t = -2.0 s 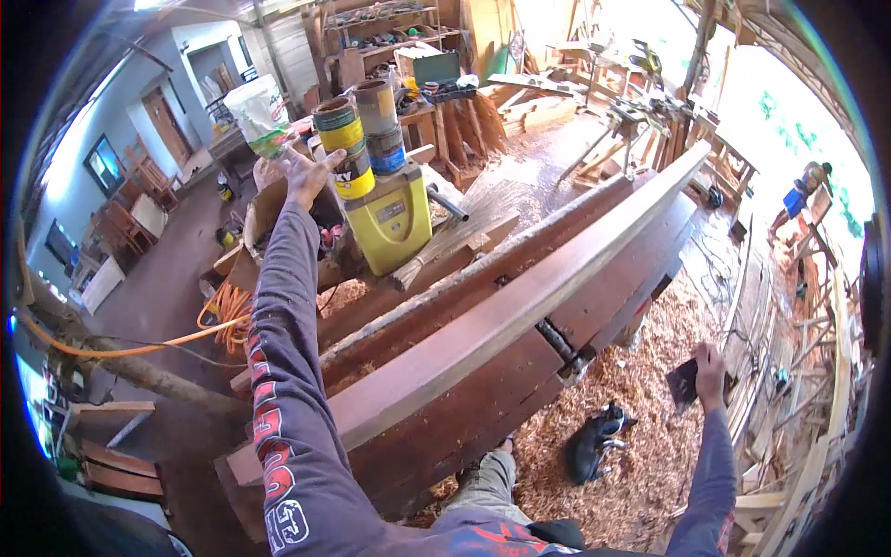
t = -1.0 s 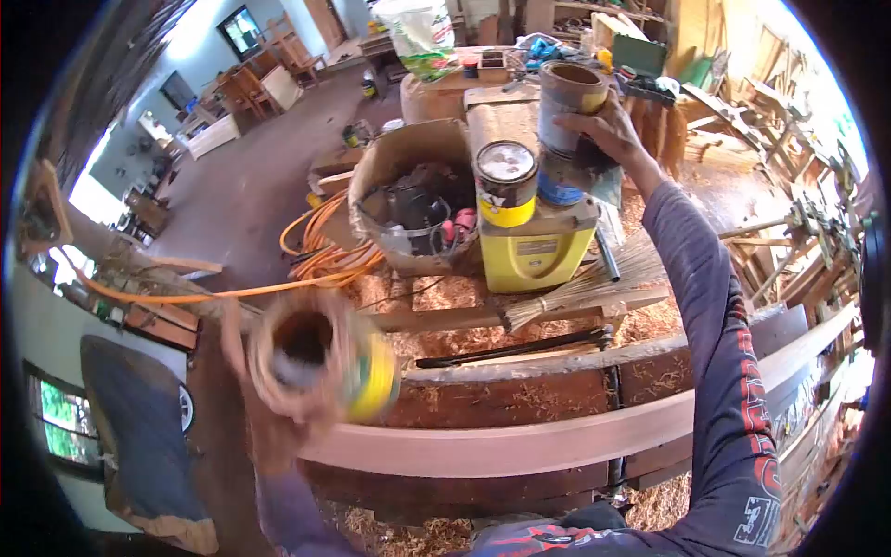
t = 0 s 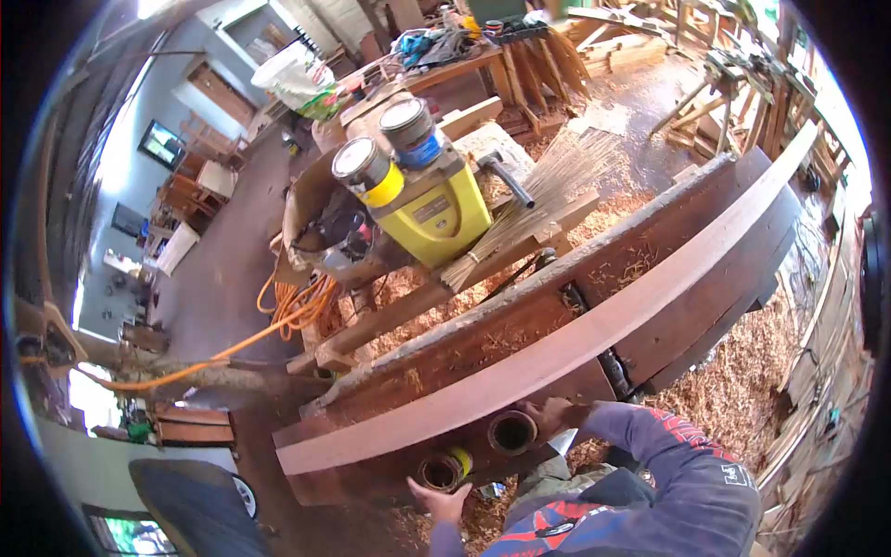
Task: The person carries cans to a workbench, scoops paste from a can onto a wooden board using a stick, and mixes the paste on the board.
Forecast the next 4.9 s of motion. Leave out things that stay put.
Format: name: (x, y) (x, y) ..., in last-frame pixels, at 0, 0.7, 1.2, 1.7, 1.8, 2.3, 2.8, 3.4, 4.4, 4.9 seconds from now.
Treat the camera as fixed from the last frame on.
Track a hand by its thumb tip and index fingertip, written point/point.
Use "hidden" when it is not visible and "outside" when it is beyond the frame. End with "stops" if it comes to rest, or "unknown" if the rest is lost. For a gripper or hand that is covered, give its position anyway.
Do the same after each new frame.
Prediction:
yellow and black epoxy can: (368, 173) (368, 172) (291, 240) (535, 428) (601, 475) outside hidden hidden hidden hidden
blue and black epoxy can: (411, 134) (411, 134) (419, 127) (775, 422) (774, 510) hidden hidden hidden hidden hidden
dark metal scraper: (562, 441) (478, 152) (452, 159) (751, 512) outside hidden hidden hidden hidden hidden
round can lid with pale residue: (354, 157) (354, 156) (264, 236) (524, 473) (589, 504) hidden hidden hidden hidden hidden
round can lid with reddish residue: (401, 114) (401, 114) (411, 114) (784, 434) (778, 520) hidden hidden hidden hidden hidden
left hand: (459, 485)/(404, 480) (378, 165)/(325, 148) (289, 248)/(226, 225) (525, 488)/(505, 429) (602, 517)/(624, 477) unknown
right hand: (546, 454)/(529, 426) (416, 146)/(416, 82) (414, 137)/(417, 97) (755, 472)/(809, 407) unknown

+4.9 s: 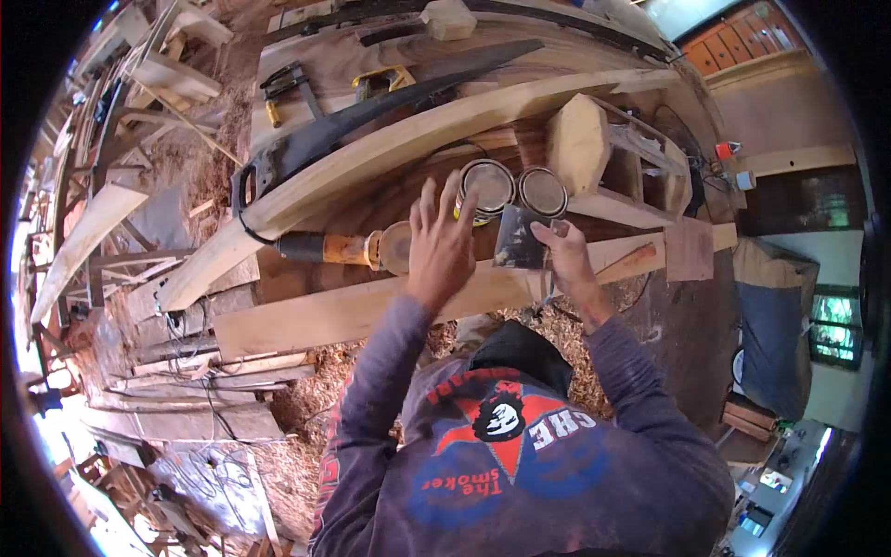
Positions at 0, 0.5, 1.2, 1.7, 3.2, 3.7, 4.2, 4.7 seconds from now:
yellow and black epoxy can: (483, 192) (492, 190) (483, 199) (481, 205) (466, 202) stops
dark metal scraper: (522, 238) (513, 241) (514, 245) (515, 248) (566, 242) (569, 242) (570, 260) (603, 269)
round can lid with pale residue: (486, 187) (495, 188) (487, 195) (487, 202) (503, 159) stops
round can lid with reddish residue: (543, 192) (543, 192) (543, 192) (543, 192) (551, 197) (554, 200) (553, 198) (558, 123)
left hand: (468, 238)/(470, 189) (477, 221)/(501, 157) (472, 226)/(493, 164) (474, 223)/(491, 171) (536, 215)/(570, 177) (534, 218)/(576, 182) (533, 224)/(566, 177) (562, 120)/(561, 125)
right hand: (535, 225)/(536, 221) (532, 231)/(529, 235) (536, 234)/(540, 240) (534, 236)/(540, 240) (589, 232)/(588, 235) (593, 237)/(590, 235) (593, 251)/(589, 253) (615, 259)/(630, 261)

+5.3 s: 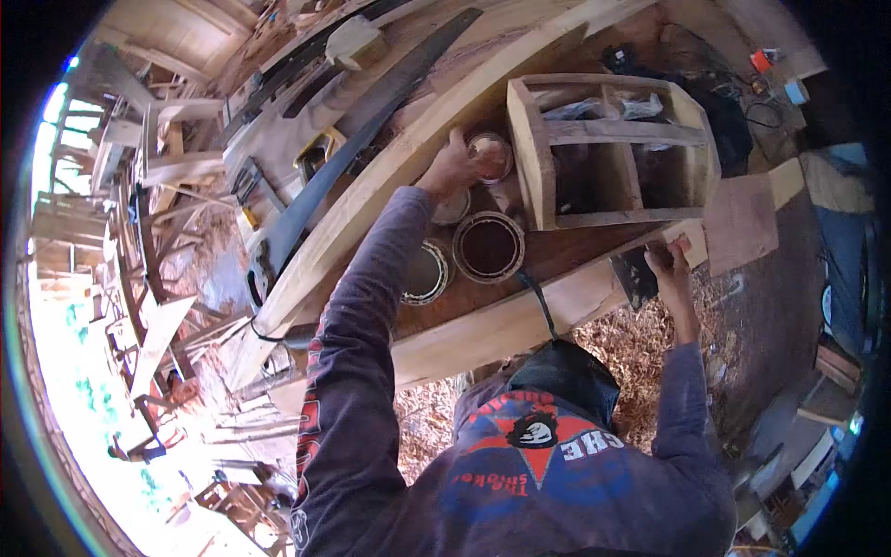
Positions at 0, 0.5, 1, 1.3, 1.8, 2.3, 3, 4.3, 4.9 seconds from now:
long flat wooden stick: hidden hidden hidden hidden (295, 271) (295, 271) (295, 271) (292, 307) (200, 406)
left hand: (490, 147)/(470, 141) (223, 350)/(230, 322) (403, 441)/(396, 438) (416, 485)/(419, 484) (438, 492)/(443, 490) (423, 499)/(430, 501) (296, 425)/(305, 431) (287, 336)/(292, 336) (192, 416)/(193, 404)
right hand: (649, 253)/(657, 242) (651, 248)/(673, 236) (508, 333)/(517, 323) (421, 410)/(424, 399) (396, 426)/(401, 419) (365, 416)/(369, 409) (253, 424)/(255, 421) (299, 363)/(302, 353) (206, 413)/(207, 405)

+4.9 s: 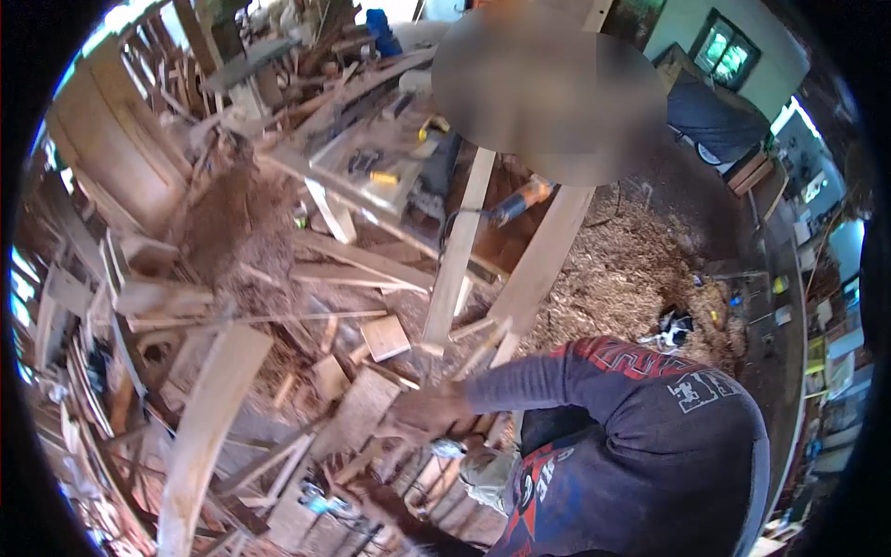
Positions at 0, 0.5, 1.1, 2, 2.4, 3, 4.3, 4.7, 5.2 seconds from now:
long flat wooden stick: (362, 460) (640, 262) (722, 200) (622, 77) (542, 80) (508, 85) (552, 84) (548, 83) (569, 71)
reddish-brown plywood board: (613, 106) (613, 106) (613, 106) (654, 149) (638, 206) (607, 193) (598, 193) stops
left hand: (363, 475)/(350, 459) (658, 228)/(657, 238) (647, 135)/(646, 143) (686, 183)/(675, 185) (672, 235)/(665, 239) (640, 211)/(633, 214) (633, 217)/(626, 220) (635, 216)/(627, 218) (630, 222)/(623, 226)
right hand: (396, 439)/(388, 431) (673, 256)/(669, 252) (729, 205)/(729, 206) (647, 72)/(642, 67) (579, 101)/(574, 98) (551, 120)/(547, 121) (558, 107)/(557, 108) (555, 103)/(552, 102) (573, 80)/(572, 79)

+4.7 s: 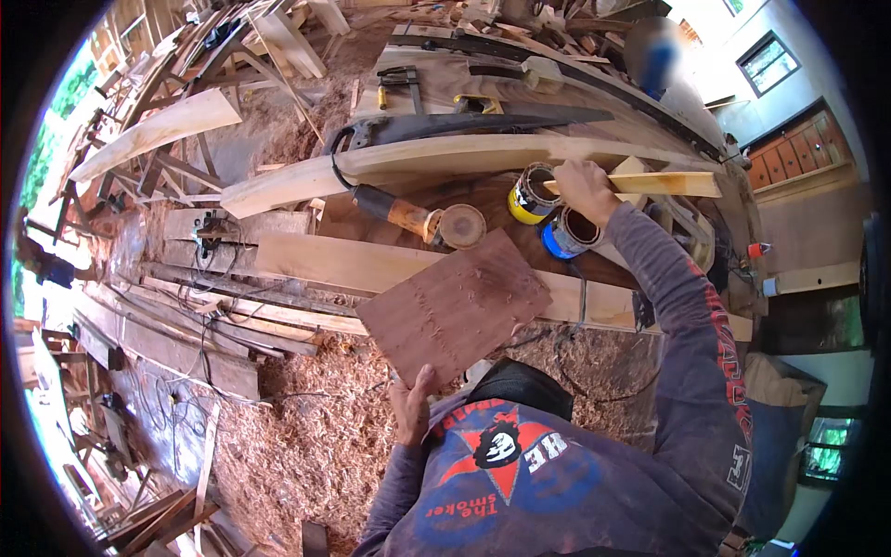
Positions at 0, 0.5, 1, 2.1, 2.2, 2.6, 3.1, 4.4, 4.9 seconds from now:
long flat wooden stick: (633, 184) (669, 198) (610, 209) (598, 254) (599, 251) (605, 257) (604, 247) (532, 336) (576, 304)
left hand: (425, 370)/(431, 363) (418, 367)/(422, 362) (419, 366)/(425, 366) (412, 365)/(413, 357) (409, 363)/(409, 353) (405, 348)/(411, 346) (406, 349)/(411, 347) (414, 347)/(417, 340) (414, 347)/(414, 338)
right hand: (565, 181)/(567, 179) (616, 179)/(618, 177) (614, 211)/(625, 208) (592, 224)/(588, 232) (593, 225)/(589, 232) (588, 221)/(583, 234) (587, 227)/(591, 226) (515, 335)/(519, 334) (527, 301)/(542, 297)

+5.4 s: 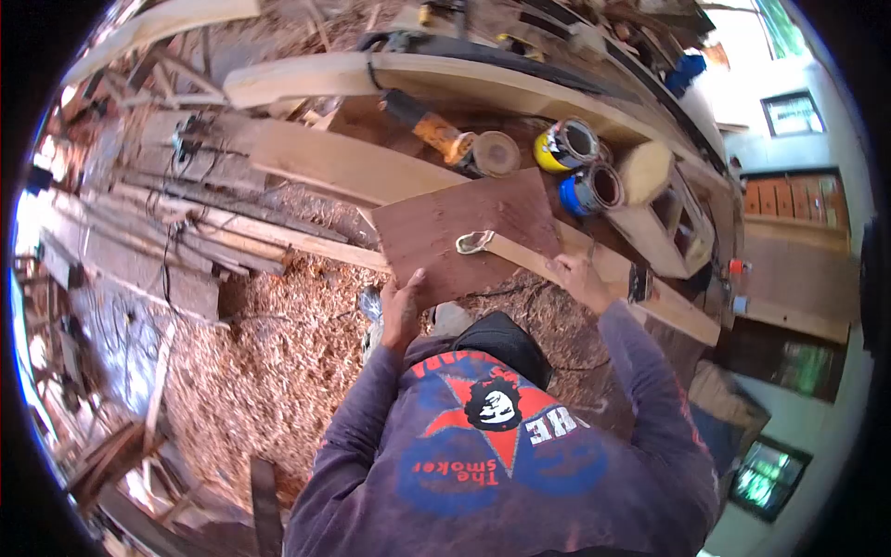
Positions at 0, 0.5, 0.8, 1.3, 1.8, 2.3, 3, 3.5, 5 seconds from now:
long flat wooden stick: (564, 276) (602, 268) (587, 265) (589, 274) (601, 273) (617, 254) (584, 275) (593, 282) (597, 274)
reddish-brown plywood board: (466, 237) (466, 235) (473, 233) (475, 232) (477, 229) (472, 230) (478, 230) (477, 232) (488, 230)
left hand: (420, 273)/(421, 265) (421, 273)/(422, 266) (429, 273)/(430, 267) (428, 272)/(427, 266) (430, 270)/(432, 266) (432, 270)/(433, 264) (433, 273)/(432, 265) (432, 271)/(433, 266) (439, 264)/(446, 265)
right hand: (549, 262)/(554, 265) (582, 256)/(586, 257) (574, 270)/(563, 250) (580, 284)/(568, 257) (594, 270)/(590, 269) (602, 245)/(607, 255) (573, 259)/(579, 272) (588, 279)/(588, 271) (599, 284)/(594, 258)

